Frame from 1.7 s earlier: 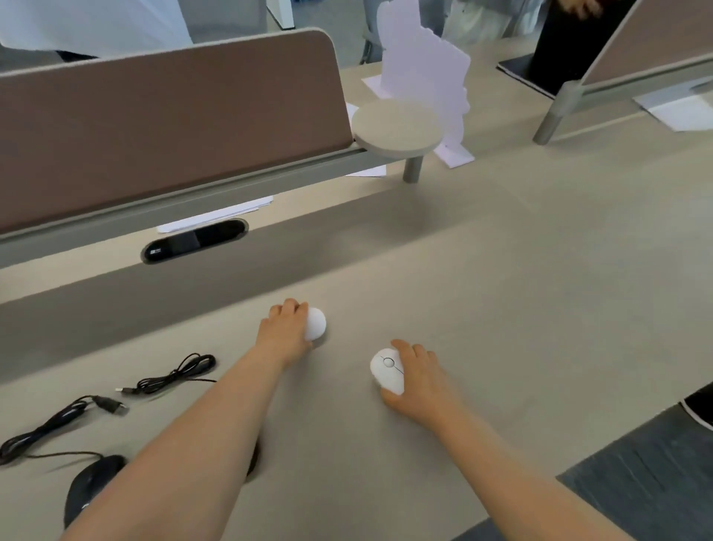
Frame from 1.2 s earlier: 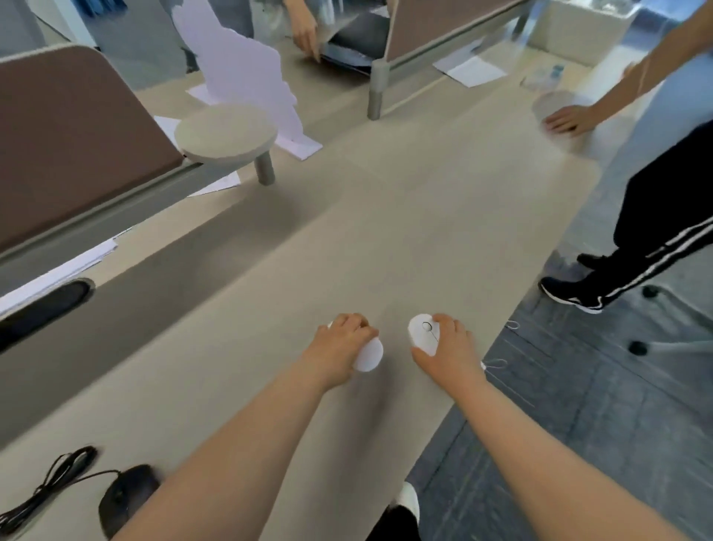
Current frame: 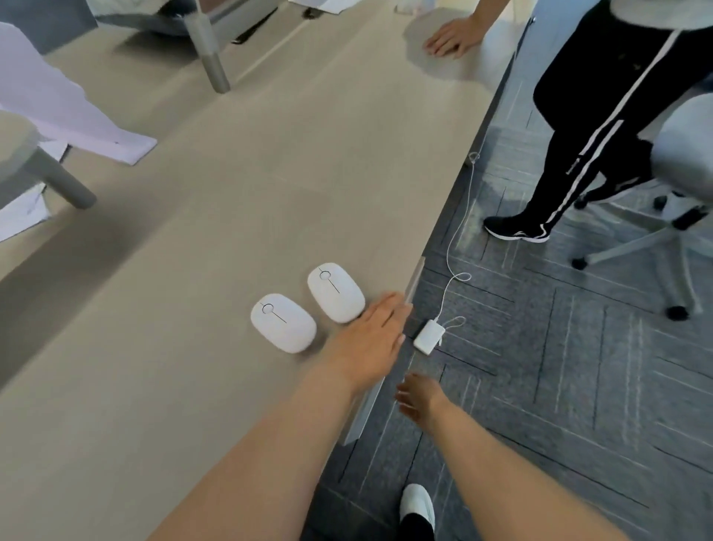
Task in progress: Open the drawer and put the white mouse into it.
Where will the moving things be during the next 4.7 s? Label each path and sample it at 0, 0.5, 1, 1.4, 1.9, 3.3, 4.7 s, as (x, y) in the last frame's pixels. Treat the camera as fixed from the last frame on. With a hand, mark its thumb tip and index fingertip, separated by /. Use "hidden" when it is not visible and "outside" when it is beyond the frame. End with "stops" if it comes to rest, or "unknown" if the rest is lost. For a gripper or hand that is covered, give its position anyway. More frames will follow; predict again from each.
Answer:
white wireless mouse: (283, 322) (283, 322) (283, 322) (283, 322) (283, 322) (358, 290) hidden
white wireless mouse: (335, 292) (335, 292) (335, 292) (335, 292) (335, 292) (415, 269) hidden
light wooden drawer: (382, 368) (385, 359) (404, 365) (423, 378) (462, 392) (485, 409) (485, 409)
left hand: (399, 330)/(406, 298) (387, 325)/(398, 289) (384, 325)/(396, 288) (382, 328)/(393, 286) (394, 318)/(409, 275) (374, 322)/(337, 251) (337, 276)/(328, 253)
right hand: (402, 379)/(396, 376) (392, 348)/(390, 359) (446, 377)/(441, 378) (443, 415)/(434, 379) (511, 446)/(531, 411) (403, 298)/(425, 253) (420, 259)/(429, 217)

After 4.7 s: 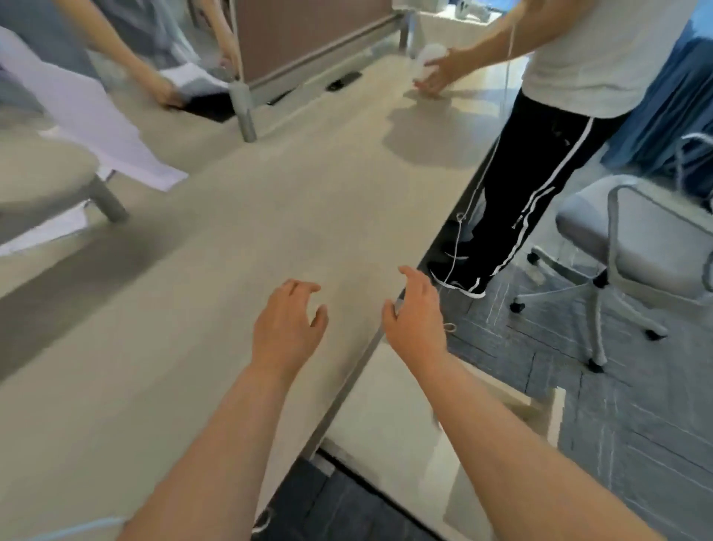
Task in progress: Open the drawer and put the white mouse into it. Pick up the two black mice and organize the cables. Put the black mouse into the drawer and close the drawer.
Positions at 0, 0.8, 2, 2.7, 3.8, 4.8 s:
black wired mouse: hidden outside outside outside outside (483, 449)
black wired mouse: hidden outside outside outside outside (418, 416)
left hand: (321, 304)/(317, 286) outside outside outside outside (437, 438)/(406, 388)
right hand: (390, 300)/(401, 267) outside outside outside outside (466, 420)/(474, 430)

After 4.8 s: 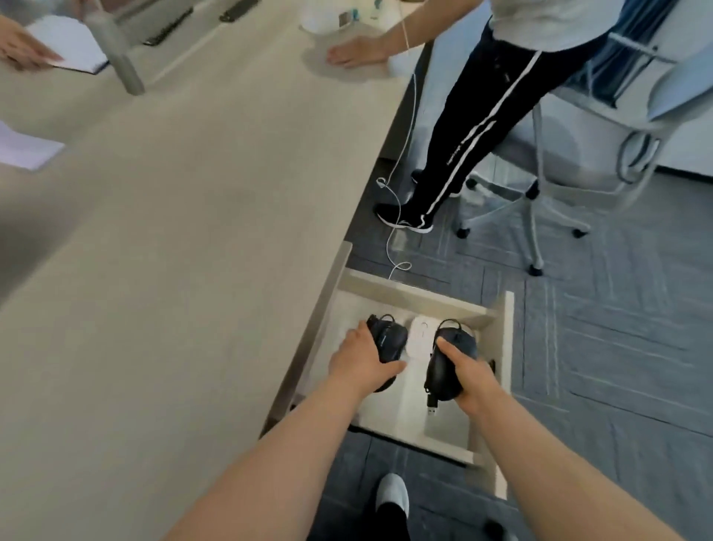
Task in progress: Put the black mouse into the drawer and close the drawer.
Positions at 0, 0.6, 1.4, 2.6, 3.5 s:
black wired mouse: (450, 363) (426, 385) (447, 391) (447, 391) hidden
black wired mouse: (385, 349) (388, 382) (390, 383) (390, 383) hidden
light wooden drawer: (407, 374) (407, 374) (405, 364) (349, 348) (328, 334)
left hand: (407, 364)/(370, 326) (401, 398)/(365, 356) (349, 281)/(341, 243) (322, 283)/(328, 255) (329, 284)/(327, 255)
right hand: (431, 341)/(440, 348) (410, 372)/(418, 380) (471, 356)/(492, 335) (383, 328)/(393, 319) (353, 302)/(341, 310)

